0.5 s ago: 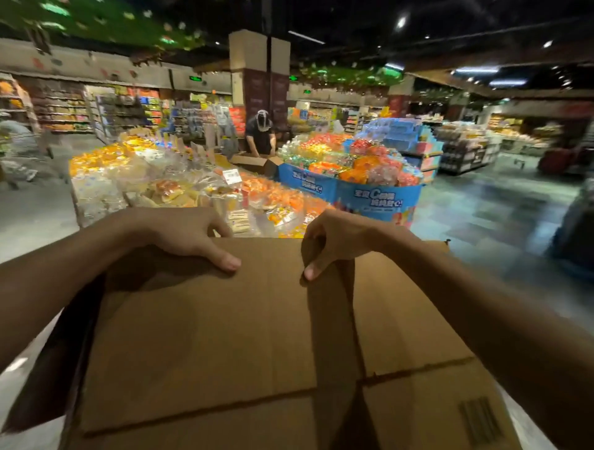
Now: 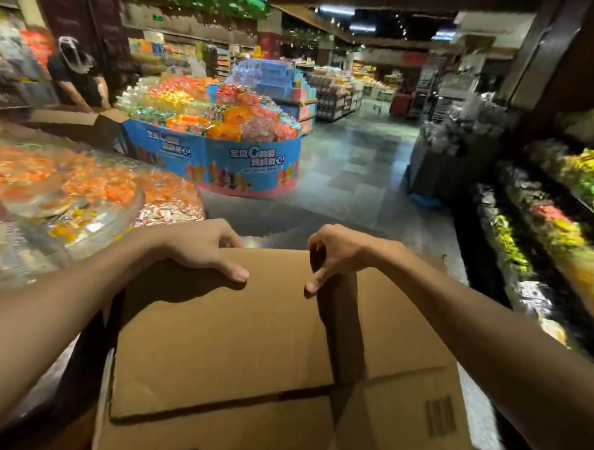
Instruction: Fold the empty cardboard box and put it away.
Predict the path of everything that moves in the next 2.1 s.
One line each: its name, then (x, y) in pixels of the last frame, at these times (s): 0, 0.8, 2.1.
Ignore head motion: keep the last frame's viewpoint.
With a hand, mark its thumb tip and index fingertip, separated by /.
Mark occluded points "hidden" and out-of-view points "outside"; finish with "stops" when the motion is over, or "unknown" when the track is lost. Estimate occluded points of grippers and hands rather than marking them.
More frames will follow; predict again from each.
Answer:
large brown cardboard box: (278, 348) (328, 209) (280, 230)
left hand: (252, 276)/(242, 271) (308, 190)/(301, 189) (274, 247)/(270, 246)
right hand: (302, 290)/(310, 262) (327, 193)/(328, 188) (288, 246)/(284, 245)

